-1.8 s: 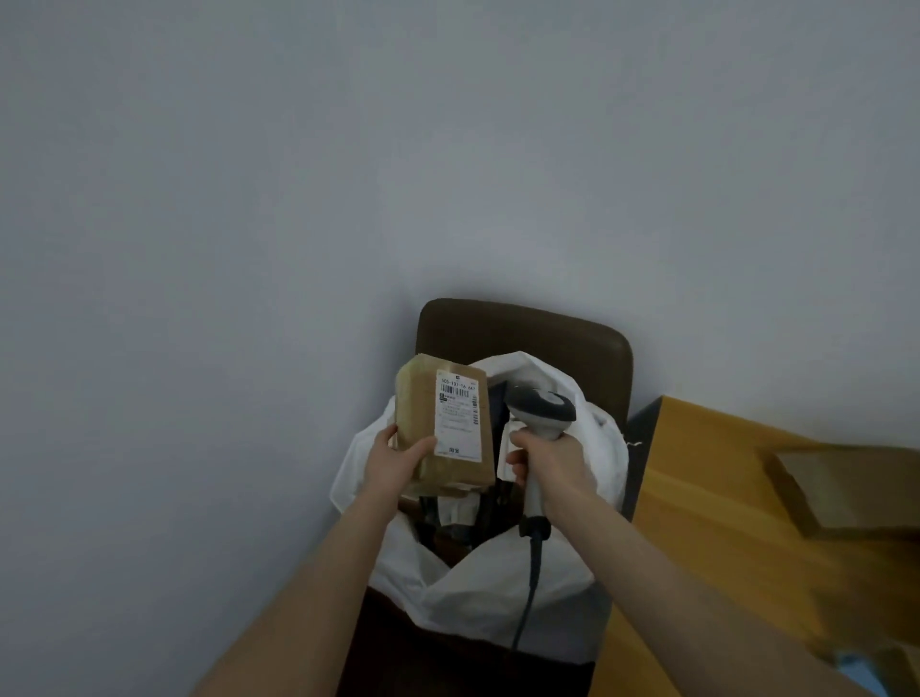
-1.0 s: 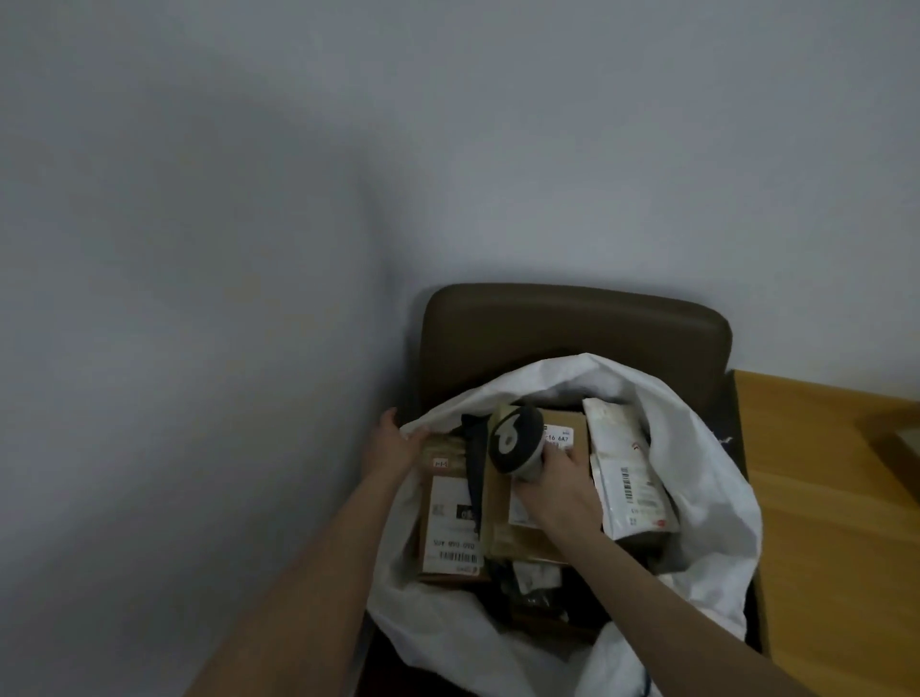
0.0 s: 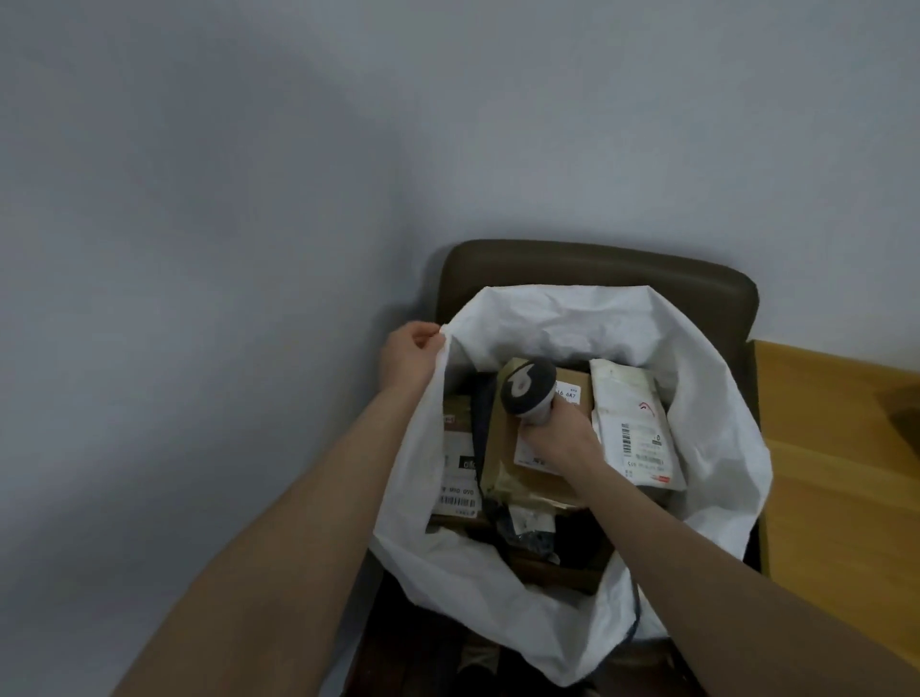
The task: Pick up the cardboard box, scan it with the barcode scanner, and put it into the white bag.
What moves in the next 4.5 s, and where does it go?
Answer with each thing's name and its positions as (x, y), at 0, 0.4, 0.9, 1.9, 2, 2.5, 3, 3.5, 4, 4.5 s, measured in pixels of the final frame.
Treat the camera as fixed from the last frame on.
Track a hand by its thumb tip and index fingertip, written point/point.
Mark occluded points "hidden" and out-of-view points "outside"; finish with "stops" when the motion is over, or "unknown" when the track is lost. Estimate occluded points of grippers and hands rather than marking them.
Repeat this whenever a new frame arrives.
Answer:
barcode scanner: (530, 394) (532, 442) (559, 432) (909, 529) (918, 529) (880, 454) (815, 433) (899, 480) outside hidden
large white bag: (568, 496) (570, 488) (572, 507) (607, 566) (615, 567) (624, 534) stops
cardboard box with white label: (538, 438) (534, 421) (509, 422) stops
white mailer package: (635, 425) (635, 425) (635, 425) (635, 425) (635, 425) (667, 450) (652, 516) (672, 531) hidden hidden
left hand: (440, 336)/(437, 328) (400, 490)/(372, 503) (424, 480)/(370, 481) (718, 606)/(702, 569) (730, 637)/(722, 574) (677, 454)/(663, 421) (663, 473)/(635, 484) (709, 441)/(701, 416) outside outside
right hand: (527, 421)/(533, 414) (532, 481)/(543, 452) (550, 471)/(556, 463) (843, 535)/(884, 564) (848, 537)/(892, 567) (822, 461)/(854, 475) (775, 453)/(806, 459) (842, 477)/(852, 492) outside outside

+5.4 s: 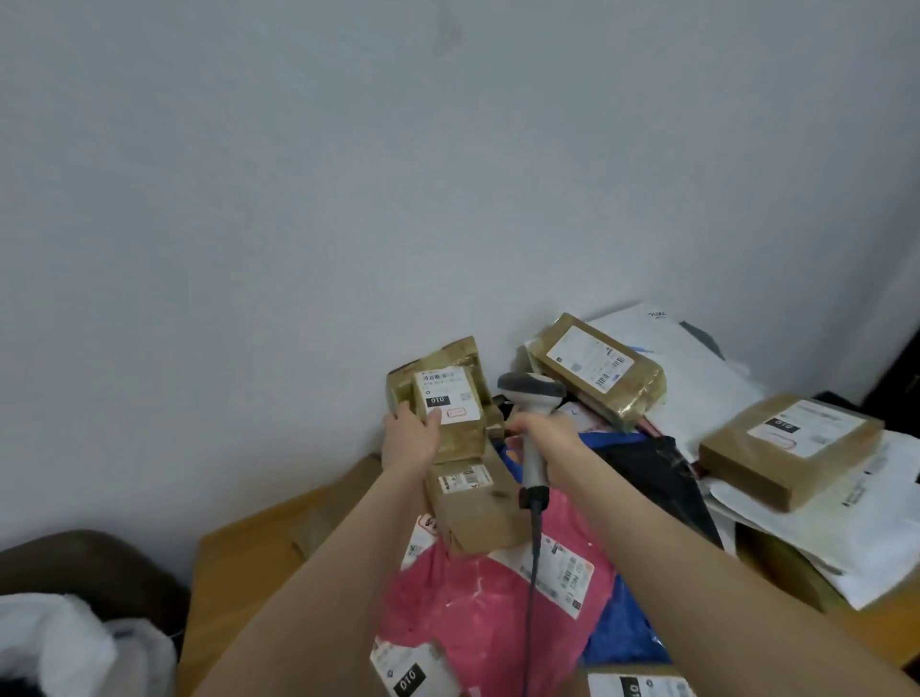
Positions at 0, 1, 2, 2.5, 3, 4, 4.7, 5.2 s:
barcode scanner: (533, 408) (568, 404) (589, 437) (594, 450) (428, 495) (40, 658) (232, 530) (520, 445)
small taped cardboard box: (448, 410) (481, 405) (481, 420) (472, 428) (336, 495) outside stops
left hand: (435, 407)/(410, 406) (477, 431)/(450, 411) (481, 456)/(436, 418) (476, 474)/(428, 437) (331, 544)/(283, 524) outside (172, 526)/(174, 497) (427, 466)/(416, 464)
right hand: (509, 430)/(515, 428) (537, 419)/(544, 416) (554, 464)/(556, 475) (559, 486)/(572, 497) (387, 529)/(394, 541) (4, 696)/outside (202, 543)/(204, 555) (491, 460)/(501, 465)

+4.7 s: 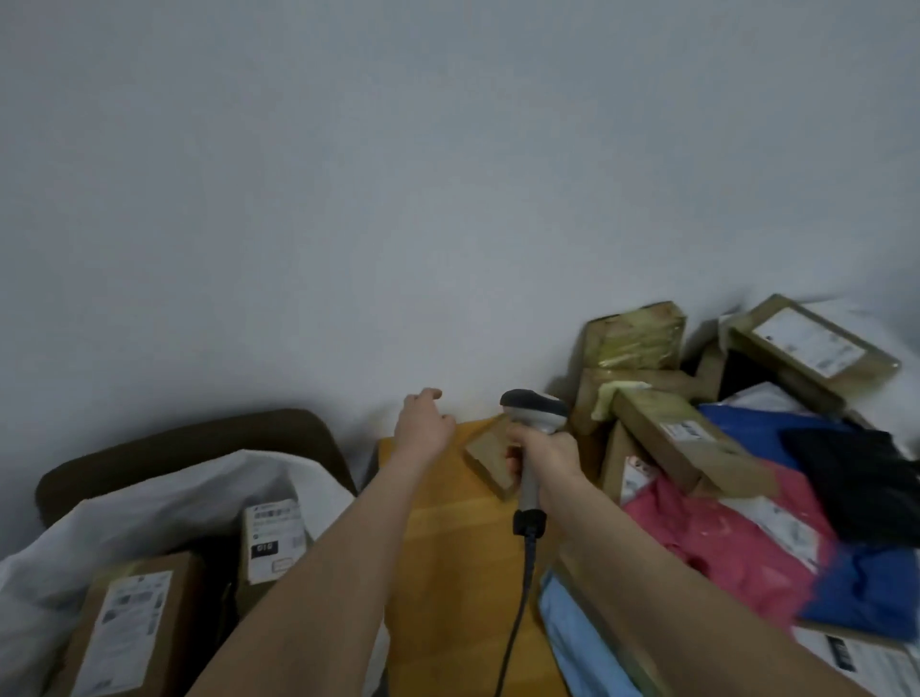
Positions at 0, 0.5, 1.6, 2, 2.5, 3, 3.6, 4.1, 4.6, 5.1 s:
barcode scanner: (533, 427) (808, 408) (845, 431) (791, 442) (787, 441) (785, 413) (582, 473) (483, 504) (435, 500) (357, 528)
long cardboard box with end flap: (690, 443) (687, 440) (683, 447) (664, 451) (655, 430) (637, 400) (478, 450) (410, 466) (379, 470) (212, 564)
left hand: (445, 414)/(436, 390) (688, 410)/(659, 407) (676, 469)/(678, 447) (623, 451)/(594, 465) (659, 422)/(618, 433) (640, 407)/(617, 393) (454, 458)/(440, 435) (379, 474)/(374, 453) (341, 482)/(334, 457) (176, 563)/(177, 514)
right hand: (504, 432)/(507, 443) (772, 416)/(782, 423) (817, 420)/(808, 437) (767, 444)/(764, 449) (758, 447)/(760, 449) (754, 416)/(754, 431) (549, 497)/(549, 501) (448, 531)/(451, 536) (403, 537)/(401, 538) (324, 553)/(328, 554)

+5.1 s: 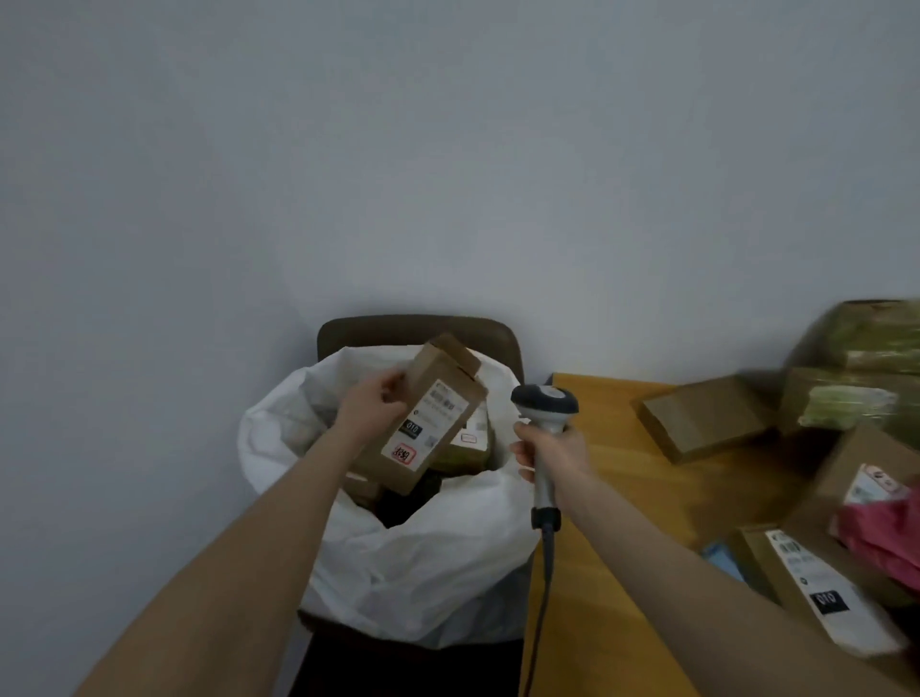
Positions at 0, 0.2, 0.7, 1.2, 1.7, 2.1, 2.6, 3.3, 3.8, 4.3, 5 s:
barcode scanner: (545, 420) (535, 448) (569, 442) (814, 415) outside outside outside (750, 486) (740, 483) (726, 483) (566, 398)
long cardboard box with end flap: (423, 415) (425, 490) (455, 500) stops
cardboard box with 010 label: (860, 496) (860, 496) (860, 496) (860, 496) (867, 473) (873, 478) (771, 376) (636, 360) (625, 355) (620, 358) (416, 374)
left hand: (405, 403)/(409, 370) (417, 469)/(432, 441) (441, 447)/(447, 442) (672, 390)/(675, 373) (871, 459)/(829, 458) (867, 484)/(836, 491) (742, 376)/(714, 371) (601, 366)/(597, 360) (592, 365)/(583, 359) (586, 368)/(579, 361) (386, 375)/(375, 365)
right hand: (515, 429)/(518, 432) (507, 451)/(521, 459) (538, 441)/(550, 449) (769, 403)/(763, 424) outside outside (916, 429)/(919, 452) (709, 507)/(716, 532) (701, 510)/(715, 537) (691, 506)/(702, 534) (539, 410)/(541, 416)

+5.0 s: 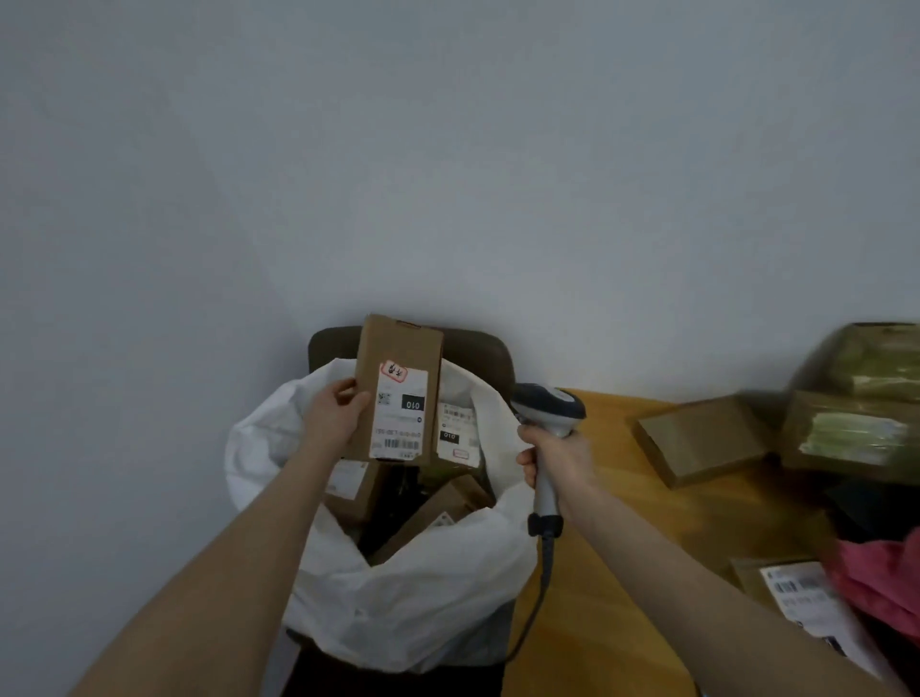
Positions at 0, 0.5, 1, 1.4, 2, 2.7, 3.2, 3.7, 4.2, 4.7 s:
barcode scanner: (546, 423) (537, 430) (653, 431) (731, 451) (712, 441) (709, 445) (707, 451) (645, 524) (602, 536) (583, 522)
cardboard box with 010 label: (397, 391) (403, 453) stops
cardboard box with 060 label: (704, 438) (704, 438) (704, 438) (698, 431) (634, 445) (622, 416) (606, 430) (569, 375) (550, 380) (536, 375)
left hand: (365, 392)/(355, 381) (413, 459)/(402, 423) (519, 409)/(517, 389) (662, 420)/(644, 392) (615, 433)/(595, 420) (582, 376)/(589, 386) (566, 428)/(561, 437) (532, 411)/(527, 397) (518, 413)/(513, 397) (506, 411)/(503, 396)
right hand: (518, 434)/(521, 441) (511, 439)/(516, 445) (623, 434)/(623, 442) (703, 445)/(714, 462) (684, 429)/(689, 451) (682, 418)/(665, 432) (644, 457)/(665, 454) (604, 527)/(608, 558) (568, 557)/(574, 592) (546, 548)/(551, 575)

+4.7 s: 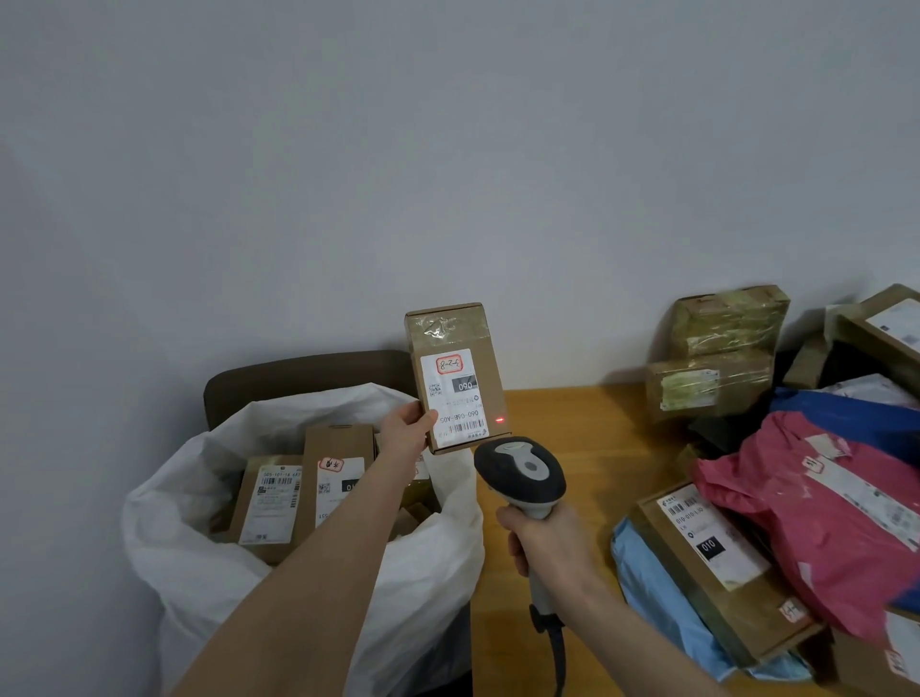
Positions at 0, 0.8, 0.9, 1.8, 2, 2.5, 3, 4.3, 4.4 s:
barcode scanner: (525, 489) (476, 477) (464, 459) (308, 439) (274, 432) (231, 474) (396, 462) outside outside
large white bag: (302, 546) (302, 546) (302, 546) (328, 553) (299, 542) (256, 531) (542, 486) stops
cardboard box with 060 label: (457, 377) (411, 397) (393, 415) (254, 487) (230, 472) (198, 487) (198, 487) hidden hidden
pink mailer package: (822, 510) (822, 510) (822, 510) (822, 510) (822, 510) (822, 510) (822, 510) (805, 513) (802, 513)
left hand: (436, 414)/(430, 401) (390, 434)/(382, 424) (368, 449)/(356, 441) (155, 494)/(140, 534) (117, 470)/(125, 480) (102, 481)/(109, 483) (309, 454)/(313, 424) (808, 489)/(723, 475) (798, 493)/(733, 494)
right hand: (498, 521)/(507, 541) (449, 505)/(455, 515) (436, 487)/(442, 489) (288, 479)/(299, 469) (251, 472)/(267, 461) (213, 496)/(229, 501) (368, 457)/(373, 477) outside outside

